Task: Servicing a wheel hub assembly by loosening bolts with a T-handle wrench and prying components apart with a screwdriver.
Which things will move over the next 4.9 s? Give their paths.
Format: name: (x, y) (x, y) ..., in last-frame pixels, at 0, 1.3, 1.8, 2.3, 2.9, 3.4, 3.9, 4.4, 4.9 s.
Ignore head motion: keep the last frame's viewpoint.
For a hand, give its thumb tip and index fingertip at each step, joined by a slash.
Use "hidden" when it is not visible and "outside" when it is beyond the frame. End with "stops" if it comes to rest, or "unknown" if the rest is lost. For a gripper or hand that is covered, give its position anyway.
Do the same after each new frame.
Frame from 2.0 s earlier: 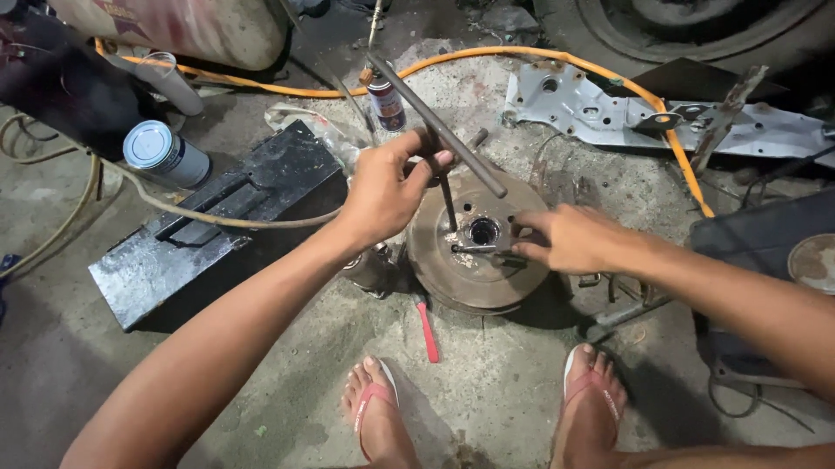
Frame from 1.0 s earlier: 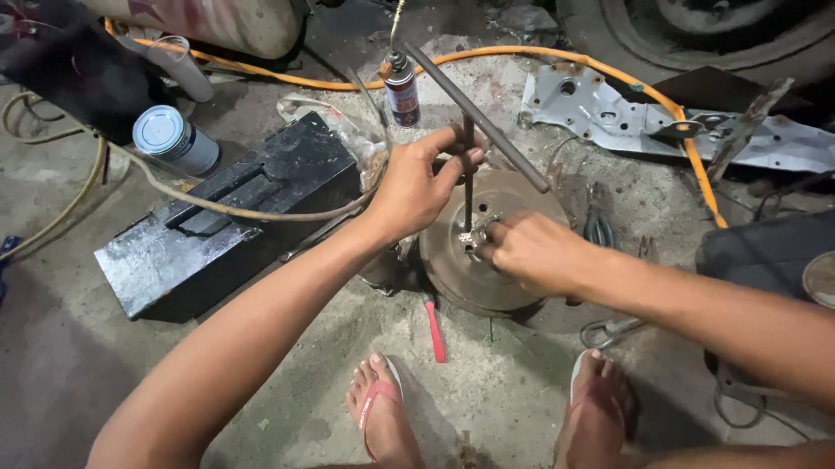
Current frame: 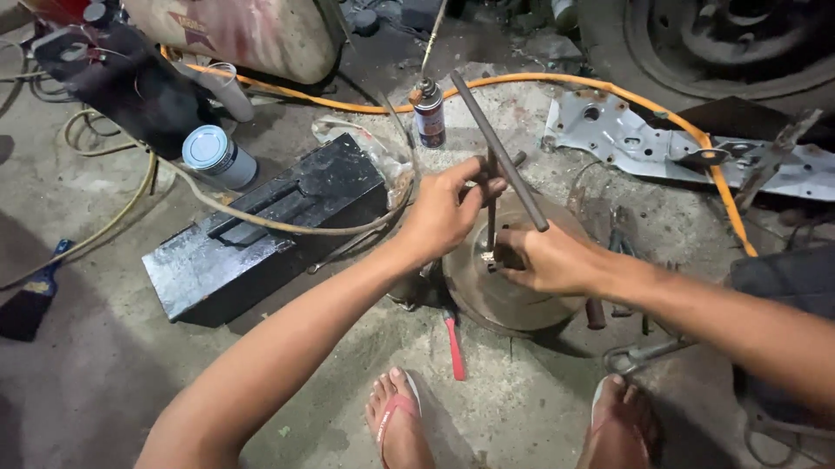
T-handle wrench: (492, 182) (485, 190) (495, 190) (491, 178) (484, 166) (474, 144) (507, 163) (561, 172) (554, 189)
dark-handled screwdriver: (504, 259) (509, 260) (520, 261) (520, 259) (542, 256) (656, 195) (641, 319) stops
left hand: (495, 181)/(501, 178) (495, 191)/(496, 180) (499, 192)/(503, 188) (483, 177)/(490, 172) (494, 168)/(492, 162) (487, 139)/(489, 141) (517, 162)/(527, 154) (569, 192)/(580, 176) (547, 230)/(545, 238)
right hand: (498, 272)/(512, 263) (523, 269)/(542, 268) (519, 273)/(534, 249) (526, 284)/(526, 258) (533, 275)/(536, 250) (664, 191)/(654, 183) (661, 300)/(650, 277) (724, 128)/(702, 104) (581, 199)/(597, 184)

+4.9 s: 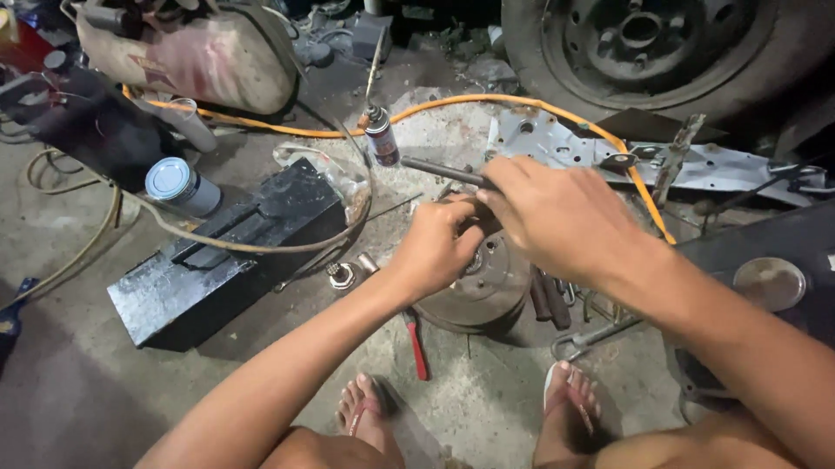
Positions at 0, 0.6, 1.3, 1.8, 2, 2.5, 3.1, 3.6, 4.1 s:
T-handle wrench: (470, 195) (455, 232) (452, 232) (442, 230) stops
left hand: (472, 231)/(470, 237) (455, 242)/(461, 244) (444, 250)/(463, 236) (448, 238)/(459, 229) (450, 243)/(459, 231) (447, 245)/(452, 237) (435, 257)/(441, 245) (435, 247)/(442, 238) (452, 256)/(451, 251)
right hand: (486, 201)/(498, 188) (462, 228)/(457, 217) (476, 228)/(466, 223) (460, 223)/(446, 215) (460, 227)/(444, 213) (463, 224)/(446, 211) (455, 229)/(439, 214) (475, 222)/(437, 206) (437, 227)/(429, 209)

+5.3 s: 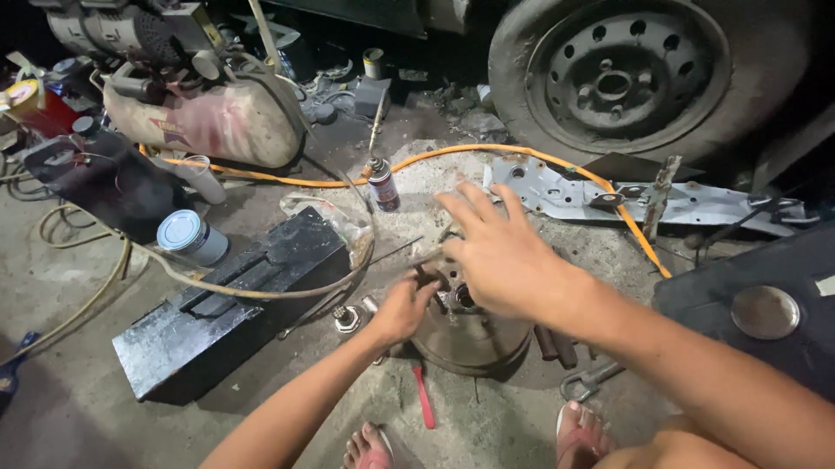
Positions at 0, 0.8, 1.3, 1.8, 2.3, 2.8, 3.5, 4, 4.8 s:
left hand: (439, 285)/(437, 302) (436, 287)/(440, 289) (441, 294)/(440, 294) (446, 276)/(448, 286) (450, 283)/(446, 287) (458, 286)/(457, 272) (448, 287)/(454, 260) (470, 295)/(437, 280) (465, 286)/(446, 256)
right hand: (476, 258)/(458, 260) (434, 260)/(432, 245) (406, 297)/(425, 304) (451, 240)/(458, 228) (453, 256)/(457, 249) (462, 197)/(464, 166) (469, 214)/(470, 173) (474, 213)/(478, 176) (468, 233)/(475, 206)

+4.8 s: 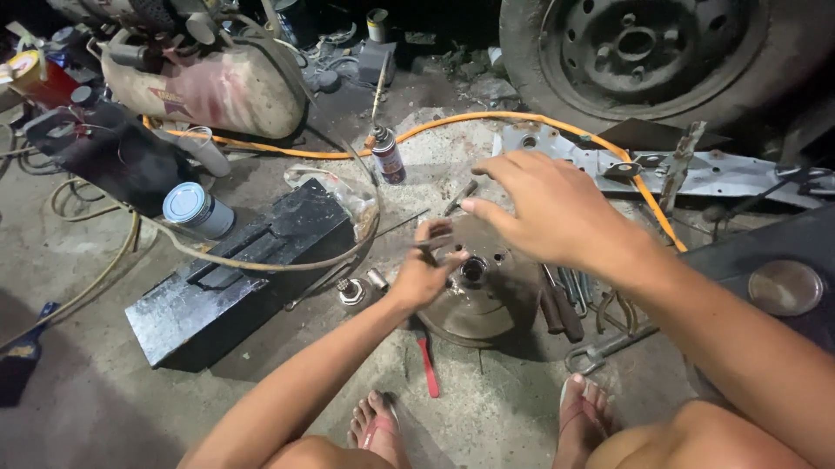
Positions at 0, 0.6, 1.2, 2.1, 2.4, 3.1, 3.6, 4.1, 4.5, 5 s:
T-handle wrench: (431, 250) (440, 244) (470, 249) (445, 246) (439, 229) (438, 262) (445, 244) (431, 237) (410, 257) (454, 264)
left hand: (468, 256)/(449, 225) (469, 260)/(462, 259) (460, 245)/(468, 218) (421, 234)/(433, 218) (415, 224)/(435, 214) (423, 203)/(457, 187) (429, 229)/(449, 217) (401, 232)/(424, 220) (405, 231)/(443, 216) (453, 239)/(462, 223)
right hand: (469, 200)/(478, 171) (503, 192)/(516, 175) (477, 282)/(481, 271) (469, 225)/(447, 212) (459, 241)/(443, 225) (453, 277)/(434, 278) (456, 227)/(463, 202) (493, 235)/(474, 225) (464, 245)/(454, 223) (441, 261)/(440, 228)

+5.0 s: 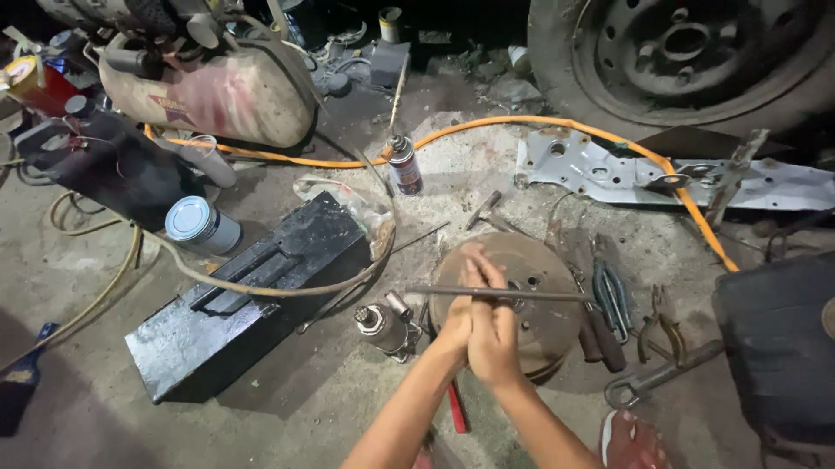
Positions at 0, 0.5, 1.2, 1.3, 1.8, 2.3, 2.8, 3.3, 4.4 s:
T-handle wrench: (485, 294) (462, 236) (536, 237) (537, 242) (529, 239) (504, 248) (507, 247) (500, 264) (501, 278)
left hand: (484, 265)/(491, 245) (459, 276)/(473, 267) (518, 267)/(530, 255) (513, 269)/(528, 257) (513, 269)/(519, 256) (494, 278)/(498, 273) (505, 267)/(513, 260) (502, 288)/(502, 287) (495, 288)/(505, 286)
right hand: (473, 294)/(472, 254) (464, 222)/(457, 259) (528, 228)/(534, 251) (534, 234)/(530, 251) (560, 224)/(528, 225) (519, 248)/(509, 222) (523, 247)/(514, 213) (494, 254)/(548, 277) (503, 282)/(531, 256)

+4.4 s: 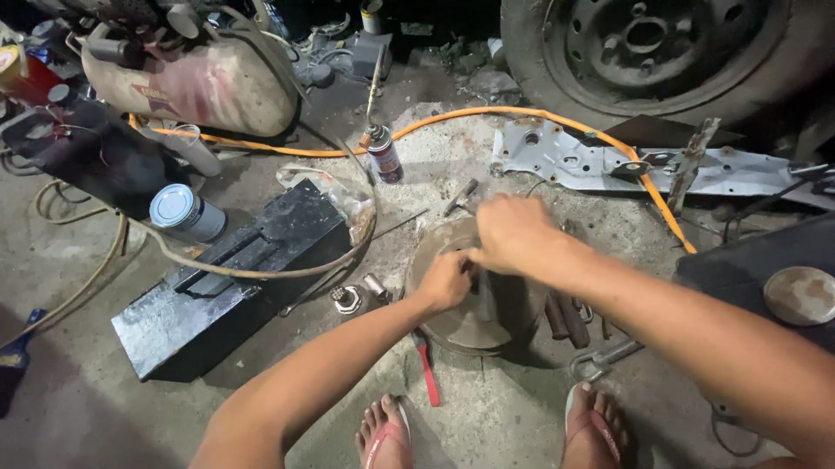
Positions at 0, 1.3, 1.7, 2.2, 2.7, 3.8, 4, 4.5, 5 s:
T-handle wrench: (472, 261) (469, 186) (465, 203) (464, 189) (460, 222) (458, 223) (462, 216) (458, 221) (453, 223)
left hand: (468, 271)/(478, 270) (463, 211)/(472, 216) (457, 220)/(464, 221) (456, 209)/(461, 212) (454, 246)/(460, 244) (454, 242)/(449, 251) (456, 229)/(449, 237) (452, 246)/(448, 250) (451, 248)/(453, 247)
right hand: (471, 263)/(498, 239) (473, 168)/(468, 150) (469, 192)/(461, 175) (469, 174)/(464, 162) (471, 223)/(458, 210) (455, 225)/(461, 216) (460, 206)/(467, 195) (464, 210)/(468, 207) (458, 218)/(460, 214)

